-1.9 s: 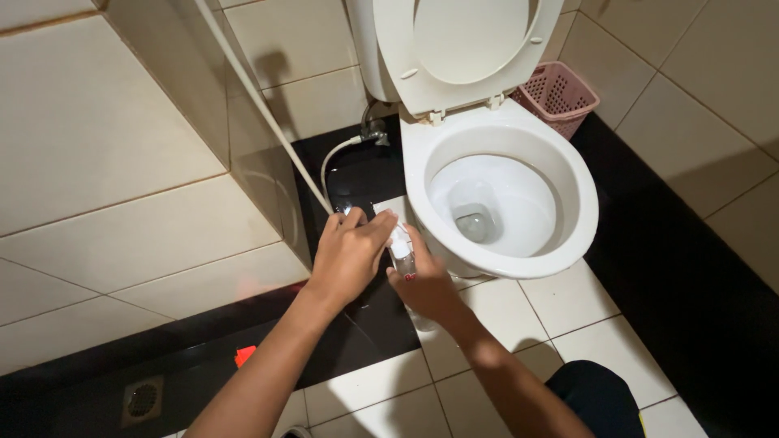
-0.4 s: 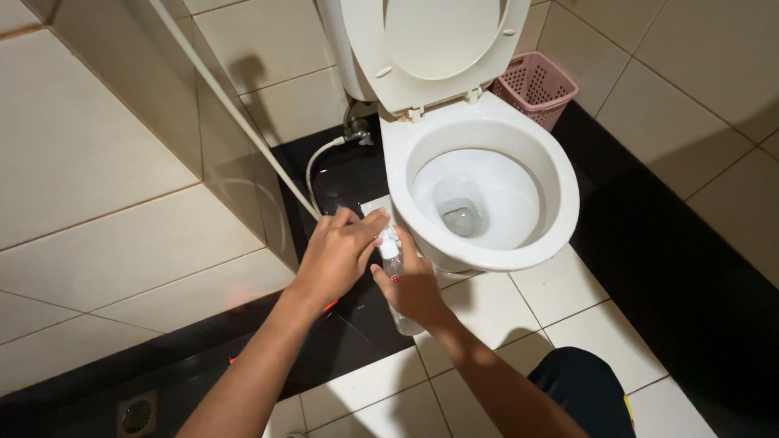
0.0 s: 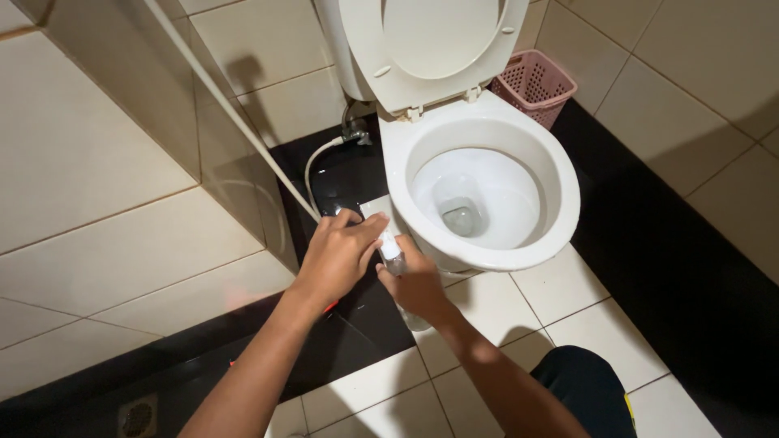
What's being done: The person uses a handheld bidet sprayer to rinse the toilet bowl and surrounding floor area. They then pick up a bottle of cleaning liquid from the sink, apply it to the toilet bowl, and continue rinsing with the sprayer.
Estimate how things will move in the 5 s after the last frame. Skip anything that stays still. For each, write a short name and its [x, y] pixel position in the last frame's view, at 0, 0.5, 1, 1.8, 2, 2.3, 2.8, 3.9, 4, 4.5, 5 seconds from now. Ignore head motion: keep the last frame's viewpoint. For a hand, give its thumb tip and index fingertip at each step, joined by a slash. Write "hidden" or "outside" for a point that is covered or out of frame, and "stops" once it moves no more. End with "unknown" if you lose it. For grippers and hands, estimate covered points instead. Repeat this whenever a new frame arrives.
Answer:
clear spray bottle with white nozzle: [399, 274] [392, 268] [387, 265] [391, 264] [387, 269] [372, 274] [384, 283] [392, 304] [391, 306] [393, 303] [402, 299]
left hand: [379, 244]/[385, 219] [370, 241]/[375, 217] [358, 245]/[367, 213] [367, 253]/[373, 215] [366, 259]/[368, 216] [353, 271]/[351, 222] [370, 271]/[372, 222] [394, 272]/[406, 225] [392, 272]/[404, 226] [393, 273]/[403, 226] [404, 271]/[405, 224]
right hand: [379, 268]/[390, 241] [369, 263]/[379, 236] [365, 259]/[380, 218] [372, 257]/[379, 233] [371, 262]/[375, 233] [357, 269]/[371, 231] [373, 266]/[380, 245] [382, 268]/[404, 258] [381, 269]/[404, 259] [391, 266]/[402, 255] [392, 278]/[423, 245]

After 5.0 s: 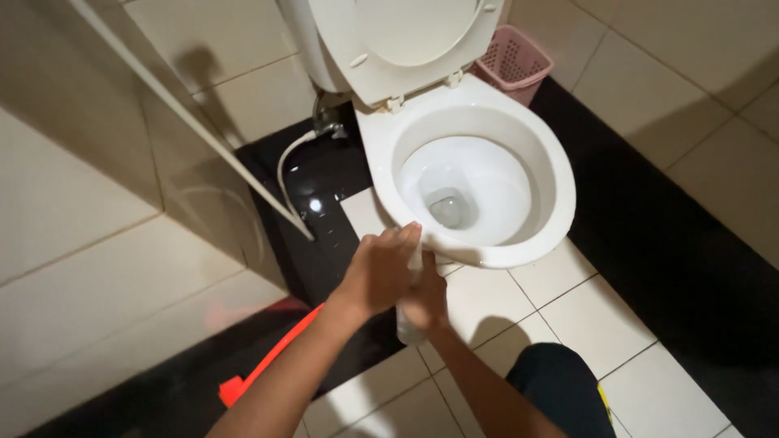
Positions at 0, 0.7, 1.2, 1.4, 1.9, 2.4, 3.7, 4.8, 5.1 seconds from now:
clear spray bottle with white nozzle: [410, 299] [417, 302] [440, 309] [454, 314] [482, 339] [498, 334] [430, 296] [373, 247] [389, 253]
left hand: [414, 273]/[411, 224] [402, 260]/[411, 224] [418, 260]/[426, 233] [421, 277]/[427, 266] [448, 294]/[457, 267] [455, 303]/[469, 272] [391, 278]/[395, 244] [342, 250]/[328, 209] [359, 254]/[349, 213]
right hand: [398, 280]/[426, 242] [408, 281]/[420, 245] [420, 290]/[439, 255] [430, 301]/[448, 258] [454, 319]/[466, 291] [472, 323]/[482, 301] [405, 287]/[415, 263] [353, 248]/[362, 203] [367, 251]/[376, 221]

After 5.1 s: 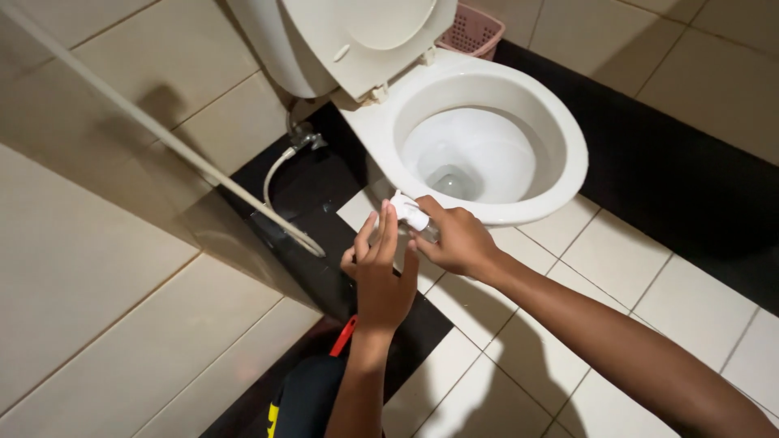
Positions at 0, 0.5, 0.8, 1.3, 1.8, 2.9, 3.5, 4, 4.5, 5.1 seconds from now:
clear spray bottle with white nozzle: [436, 236] [477, 245] [497, 250] [545, 254] [586, 266] [514, 268] [451, 263] [426, 253] [432, 247] [470, 246]
left hand: [414, 243]/[390, 206] [445, 246]/[431, 210] [464, 247]/[451, 208] [501, 254]/[498, 210] [538, 261]/[537, 218] [478, 247]/[479, 214] [419, 251]/[408, 219] [401, 249]/[384, 215] [407, 243]/[389, 208] [438, 238]/[430, 207]
right hand: [414, 240]/[413, 208] [455, 244]/[456, 222] [472, 245]/[471, 203] [524, 250]/[519, 215] [563, 260]/[564, 241] [487, 261]/[482, 216] [421, 257]/[421, 224] [402, 251]/[402, 204] [407, 246]/[406, 202] [443, 244]/[441, 215]

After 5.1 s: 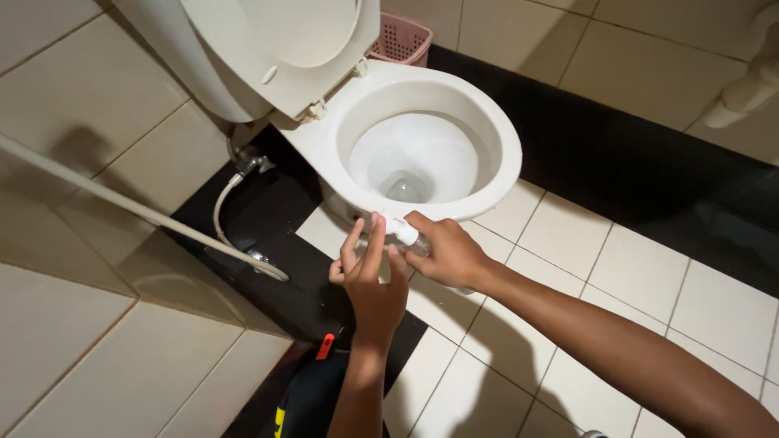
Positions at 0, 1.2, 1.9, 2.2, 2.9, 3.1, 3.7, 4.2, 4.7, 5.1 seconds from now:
clear spray bottle with white nozzle: [427, 251] [531, 252] [507, 246] [512, 245] [467, 225] [428, 219] [383, 212] [378, 193] [392, 70] outside
left hand: [394, 248]/[382, 218] [485, 250]/[486, 216] [476, 250]/[469, 214] [478, 250]/[472, 214] [431, 248]/[417, 205] [403, 241]/[377, 203] [366, 233]/[333, 202] [364, 217]/[334, 176] [371, 87]/outside unknown
right hand: [401, 253]/[396, 224] [513, 253]/[516, 238] [497, 250]/[502, 223] [499, 248]/[505, 218] [451, 234]/[446, 188] [418, 226]/[400, 179] [371, 217]/[352, 173] [366, 199]/[350, 155] [377, 81]/[353, 14] outside

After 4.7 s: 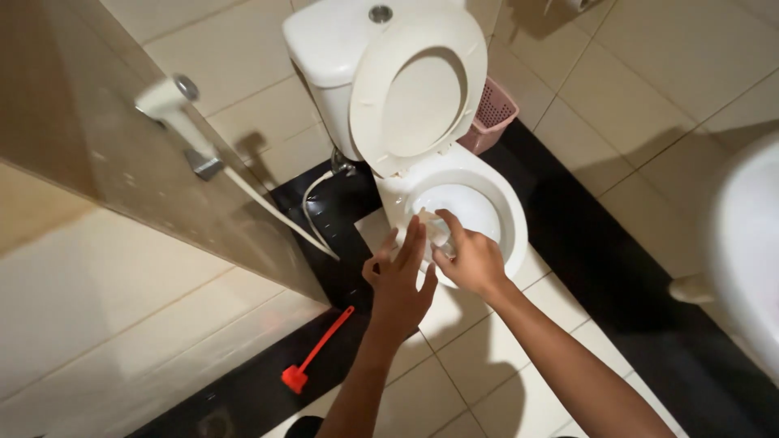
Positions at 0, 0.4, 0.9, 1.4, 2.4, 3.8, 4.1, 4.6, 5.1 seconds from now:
clear spray bottle with white nozzle: [447, 248] [594, 214] hidden hidden hidden hidden outside outside outside
left hand: [431, 269]/[419, 226] [542, 254]/[530, 179] outside unknown
right hand: [437, 252]/[440, 210] [536, 232]/[544, 162] outside unknown

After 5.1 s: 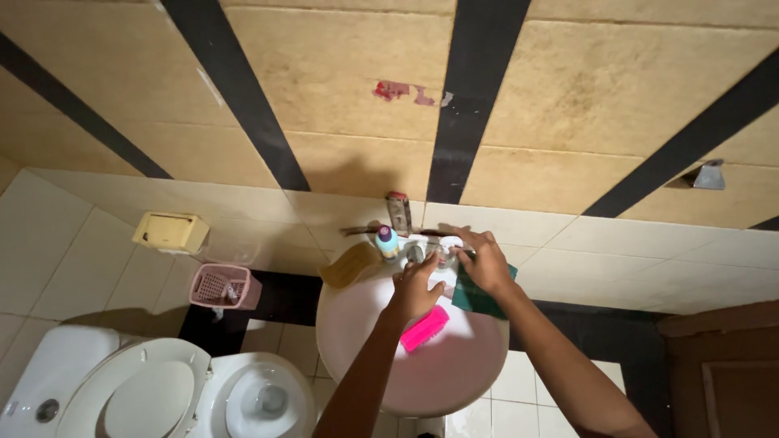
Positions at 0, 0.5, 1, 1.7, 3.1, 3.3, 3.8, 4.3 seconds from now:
light blue bottle with purple cap: [387, 243] [387, 243] [387, 243] [387, 243] [400, 238] [394, 250] [352, 298] [289, 326]
left hand: [443, 287]/[436, 253] [413, 286]/[405, 252] [377, 316]/[367, 280] [387, 321]/[380, 282] [403, 251]/[399, 224] [401, 255]/[393, 225] [370, 293]/[367, 268] [331, 313]/[304, 295]
right hand: [458, 254]/[454, 227] [457, 266]/[460, 234] [443, 291]/[452, 255] [427, 291]/[451, 253] [400, 250]/[402, 222] [400, 262]/[399, 234] [365, 303]/[364, 268] [315, 329]/[315, 294]

